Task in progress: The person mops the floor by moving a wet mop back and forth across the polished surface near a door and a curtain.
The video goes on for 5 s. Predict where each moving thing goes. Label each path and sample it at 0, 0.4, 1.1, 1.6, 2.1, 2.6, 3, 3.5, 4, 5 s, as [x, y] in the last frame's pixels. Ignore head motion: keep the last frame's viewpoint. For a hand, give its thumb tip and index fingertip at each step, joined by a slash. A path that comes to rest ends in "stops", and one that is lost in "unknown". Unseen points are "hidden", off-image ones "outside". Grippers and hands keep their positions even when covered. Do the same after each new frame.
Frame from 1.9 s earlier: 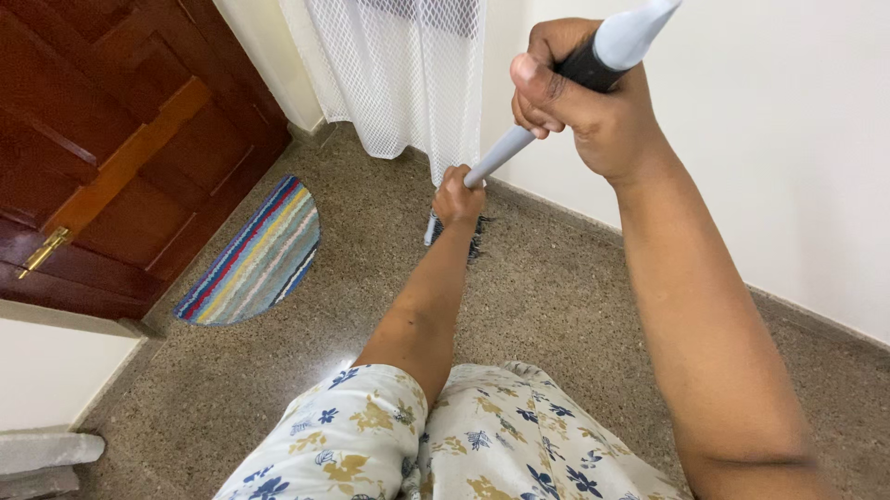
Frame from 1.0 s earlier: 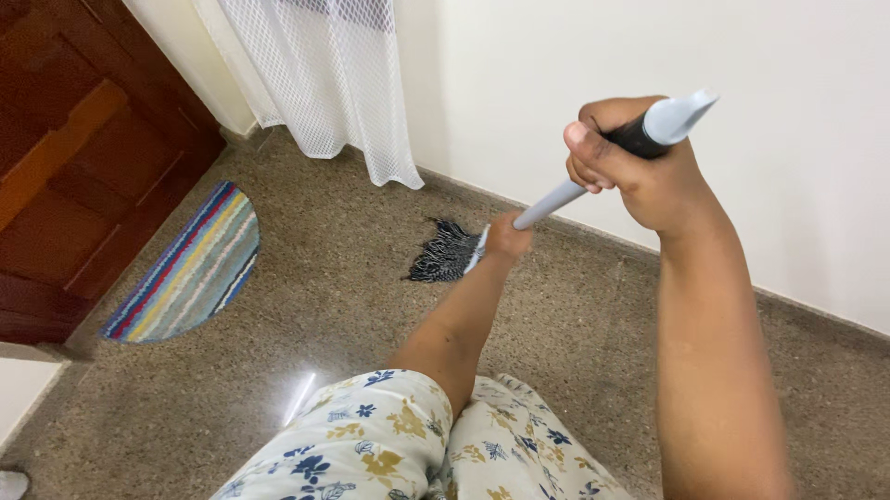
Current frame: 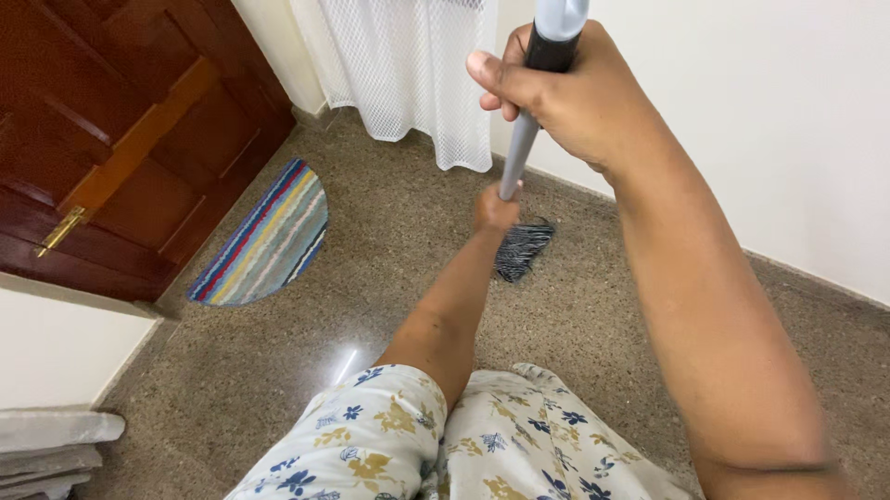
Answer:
string mop with grey handle: [513, 169] [480, 164] [623, 194] [743, 235] [632, 207] [553, 184] [608, 187] [770, 218] [867, 222] [691, 141]
left hand: [521, 189]/[518, 193] [474, 183]/[470, 178] [591, 207]/[588, 197] [705, 245]/[698, 239] [621, 215]/[608, 222] [533, 197]/[526, 192] [563, 182]/[555, 191] [693, 228]/[681, 215] [780, 237]/[775, 227] [621, 158]/[618, 163]
right hand: [474, 64]/[513, 101] [499, 56]/[527, 82] [709, 104]/[743, 161] [844, 145]/[876, 208] [664, 101]/[695, 157] [590, 90]/[628, 148] [740, 112]/[759, 172] outside outside outside

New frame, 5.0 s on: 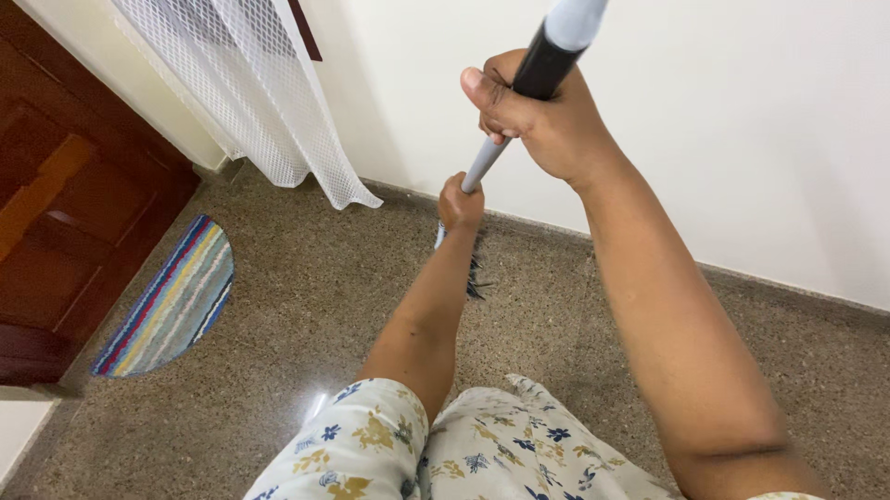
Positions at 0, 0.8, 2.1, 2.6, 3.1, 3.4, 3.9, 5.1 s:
string mop with grey handle: [480, 168] [580, 175] [583, 160] [538, 160] [611, 179] [676, 195] [647, 207] [566, 207]
left hand: [476, 184]/[476, 188] [555, 186]/[551, 183] [583, 171]/[574, 189] [522, 172]/[518, 176] [586, 189]/[579, 188] [657, 206]/[646, 220] [640, 217]/[628, 229] [544, 218]/[535, 216]
right hand: [458, 77]/[508, 126] [618, 101]/[665, 149] [571, 52]/[610, 103] [561, 68]/[595, 119] [643, 108]/[704, 149] [701, 114]/[754, 159] [650, 126]/[711, 164] [593, 147]/[636, 190]

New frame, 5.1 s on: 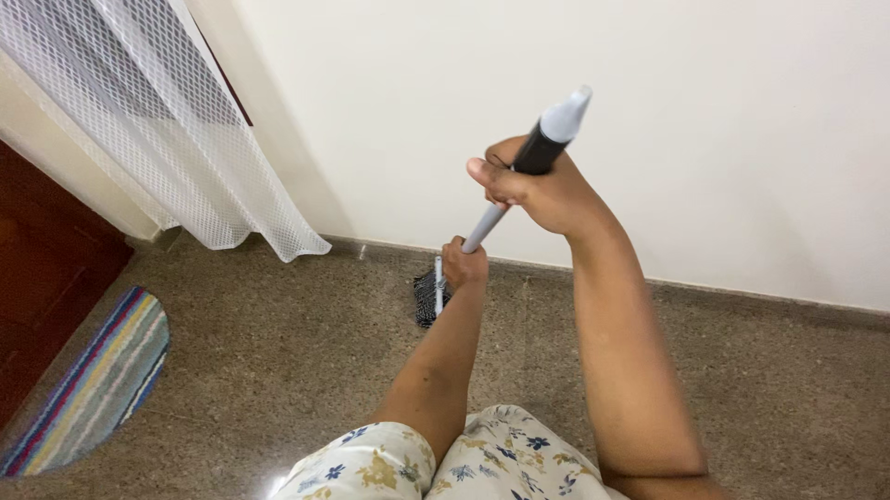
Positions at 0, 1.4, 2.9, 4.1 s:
string mop with grey handle: [481, 231] [478, 258] [605, 264] [631, 248]
left hand: [476, 247]/[468, 246] [492, 266]/[481, 262] [584, 278]/[583, 274] [609, 276]/[607, 273]
right hand: [464, 167]/[506, 200] [414, 192]/[461, 225] [640, 176]/[661, 223] [738, 117]/[742, 149]

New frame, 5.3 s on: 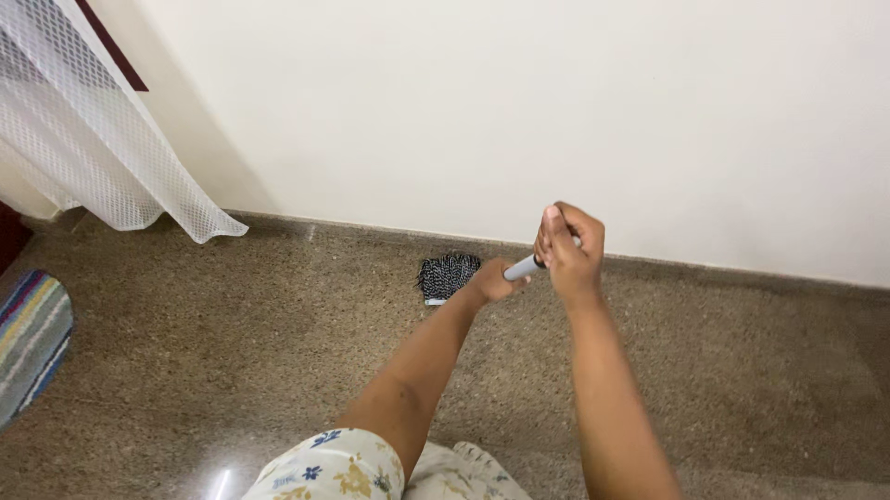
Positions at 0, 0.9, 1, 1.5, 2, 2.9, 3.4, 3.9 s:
string mop with grey handle: [519, 269] [507, 258] [501, 262] [449, 304] [440, 322] [455, 320] [477, 340] [541, 396]
left hand: [529, 282]/[515, 285] [534, 262]/[530, 262] [526, 274]/[521, 279] [477, 309]/[466, 315] [479, 361]/[472, 359] [480, 350]/[464, 348] [543, 408]/[525, 402] outside/[601, 497]
right hand: [552, 206]/[550, 242] [549, 215]/[521, 233] [544, 213]/[517, 220] [453, 272]/[437, 283] [455, 311]/[441, 320] [460, 303]/[447, 311] [509, 346]/[495, 353] [582, 414]/[566, 419]

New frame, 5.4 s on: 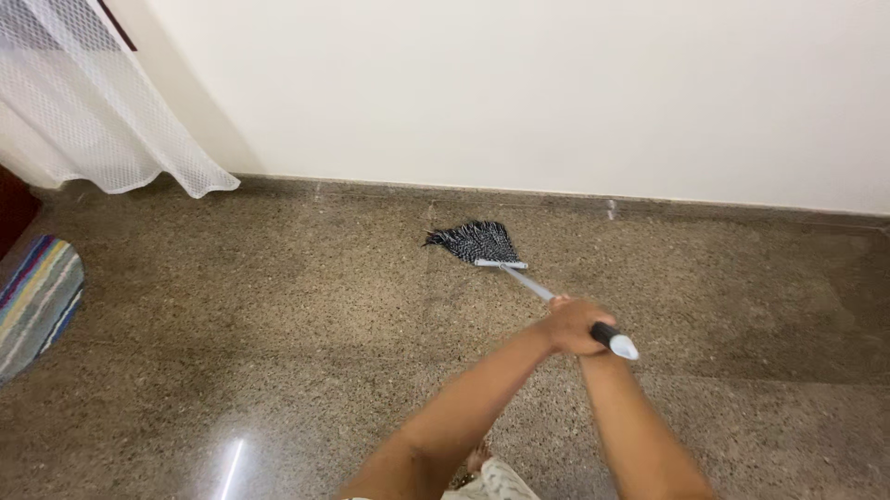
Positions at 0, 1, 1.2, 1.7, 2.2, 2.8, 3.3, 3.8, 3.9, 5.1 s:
string mop with grey handle: [544, 293] [510, 270] [512, 267] [564, 281] [560, 290] [525, 250] [523, 227] [537, 203] [534, 201] [616, 85]
left hand: [607, 346]/[600, 340] [554, 320]/[536, 321] [557, 313]/[541, 315] [631, 340]/[612, 336] [625, 366]/[609, 332] [575, 272]/[559, 271] [570, 226]/[558, 230] [582, 191]/[568, 194] [583, 186]/[569, 190] [689, 23]/[666, 49]
right hand: [576, 294]/[562, 302] [518, 273]/[506, 281] [515, 274]/[504, 282] [580, 289]/[566, 294] [577, 296]/[563, 300] [535, 250]/[523, 255] [537, 207]/[525, 211] [532, 200]/[532, 194] [537, 201]/[535, 195] [592, 80]/[596, 82]

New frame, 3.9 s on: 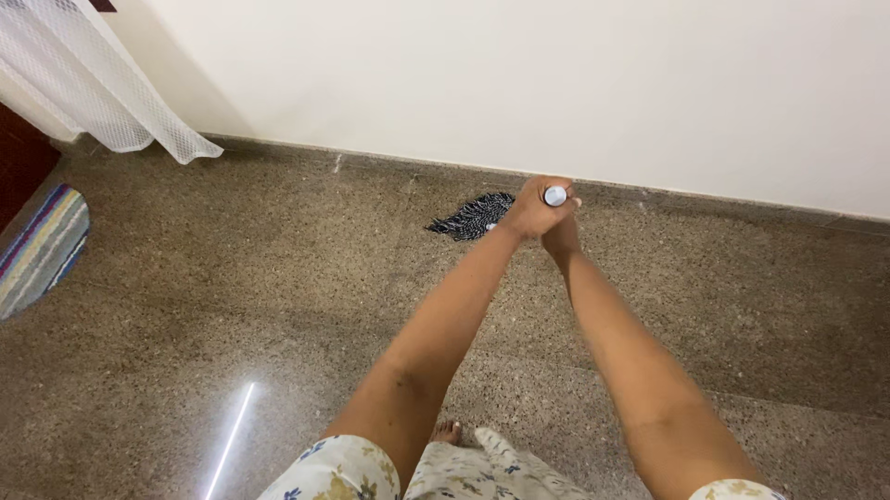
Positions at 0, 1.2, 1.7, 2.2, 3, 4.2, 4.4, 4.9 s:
string mop with grey handle: [526, 212] [628, 91] [537, 126] [541, 203] [562, 215] [542, 202] [535, 202] [533, 216]
left hand: [578, 206]/[561, 209] [723, 22]/[690, 53] [582, 6]/[569, 45] [572, 133]/[563, 160] [620, 180]/[595, 190] [588, 160]/[582, 168] [579, 163]/[567, 177] [595, 160]/[592, 169]
right hand: [534, 210]/[534, 203] [606, 79]/[612, 81] [505, 82]/[517, 69] [546, 215]/[545, 201] [571, 198]/[543, 208] [563, 99]/[536, 125] [611, 140]/[589, 142] [515, 215]/[511, 210]

